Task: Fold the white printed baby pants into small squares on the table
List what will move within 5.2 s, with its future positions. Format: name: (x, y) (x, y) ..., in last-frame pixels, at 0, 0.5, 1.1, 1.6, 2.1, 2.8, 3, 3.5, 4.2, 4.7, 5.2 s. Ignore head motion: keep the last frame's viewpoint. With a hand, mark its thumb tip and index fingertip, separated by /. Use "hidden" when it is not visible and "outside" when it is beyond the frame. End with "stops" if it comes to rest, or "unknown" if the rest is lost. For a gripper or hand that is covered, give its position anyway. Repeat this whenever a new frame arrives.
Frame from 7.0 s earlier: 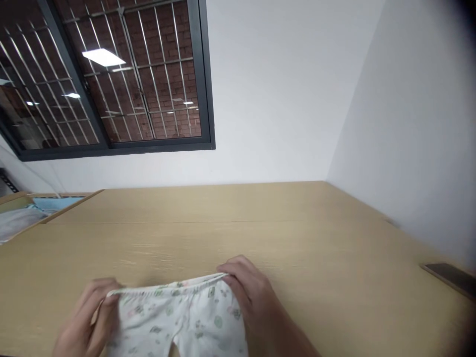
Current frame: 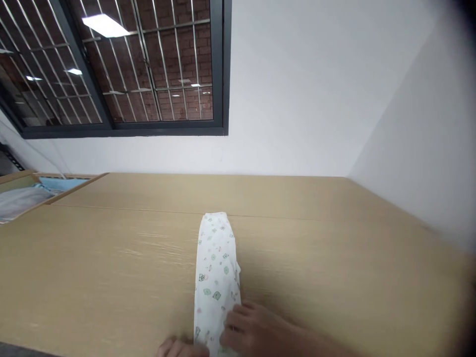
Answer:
white printed baby pants: (216, 283) (219, 281) (224, 279) (221, 255) (220, 255) (220, 255) (220, 255) (220, 255) (221, 244) (220, 240) (217, 236)

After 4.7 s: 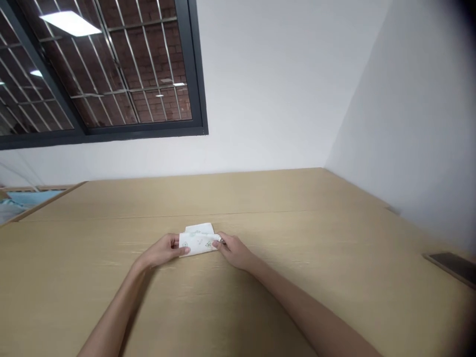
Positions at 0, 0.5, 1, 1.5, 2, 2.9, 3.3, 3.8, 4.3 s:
white printed baby pants: (199, 240) (198, 236) (195, 234) (195, 234) (200, 236) (197, 230) (200, 239) (189, 235) (189, 235)
left hand: (192, 248)/(192, 248) (188, 238)/(184, 244) (198, 238)/(189, 220) (201, 244)/(190, 229) (204, 250)/(192, 227) (192, 235)/(195, 236) (193, 251)/(193, 238) (216, 270)/(216, 247) (221, 275)/(214, 250)
right hand: (214, 242)/(215, 246) (210, 226)/(211, 225) (196, 244)/(190, 226) (200, 244)/(197, 227) (205, 238)/(206, 220) (210, 220)/(211, 216) (205, 222)/(212, 216) (190, 242)/(180, 234) (200, 243)/(190, 235)

